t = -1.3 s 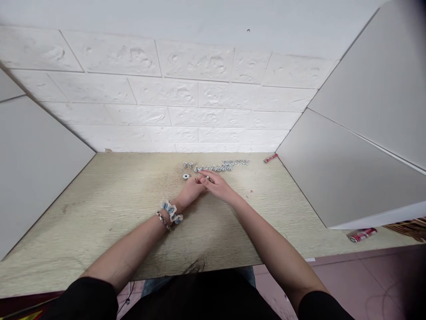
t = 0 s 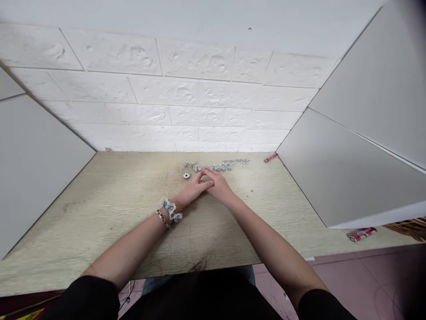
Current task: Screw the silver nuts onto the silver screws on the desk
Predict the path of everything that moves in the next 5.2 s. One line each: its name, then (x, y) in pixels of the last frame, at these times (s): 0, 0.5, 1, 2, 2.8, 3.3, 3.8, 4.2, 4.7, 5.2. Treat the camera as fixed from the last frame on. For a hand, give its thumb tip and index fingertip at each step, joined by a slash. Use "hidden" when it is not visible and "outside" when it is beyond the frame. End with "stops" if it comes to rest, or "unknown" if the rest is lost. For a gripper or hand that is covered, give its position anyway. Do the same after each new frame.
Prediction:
silver screw with nut: (205, 177) (205, 178) (207, 177) (205, 178) (207, 178) (224, 171) (237, 165) (235, 167) (230, 168) (230, 168)
left hand: (214, 182)/(213, 171) (206, 172)/(203, 167) (208, 175)/(204, 167) (205, 172)/(197, 162) (207, 174)/(195, 161) (207, 174)/(201, 161) (206, 173)/(211, 173) (205, 173)/(208, 173) (210, 179)/(213, 179) (211, 178)/(214, 177)
right hand: (205, 184)/(200, 169) (202, 181)/(199, 174) (204, 181)/(201, 176) (205, 176)/(202, 175) (202, 180)/(197, 173) (207, 177)/(202, 177) (235, 162)/(234, 169) (236, 166)/(235, 166) (226, 159)/(225, 161) (221, 153)/(220, 155)

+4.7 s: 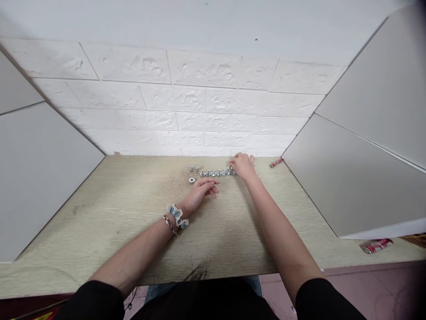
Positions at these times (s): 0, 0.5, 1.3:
small silver nut: (231, 165) (226, 162) (223, 204)
left hand: (216, 184)/(219, 184) (216, 183)/(219, 182) (228, 210)/(225, 215)
right hand: (231, 164)/(229, 165) (227, 158)/(225, 160) (193, 181)/(192, 179)

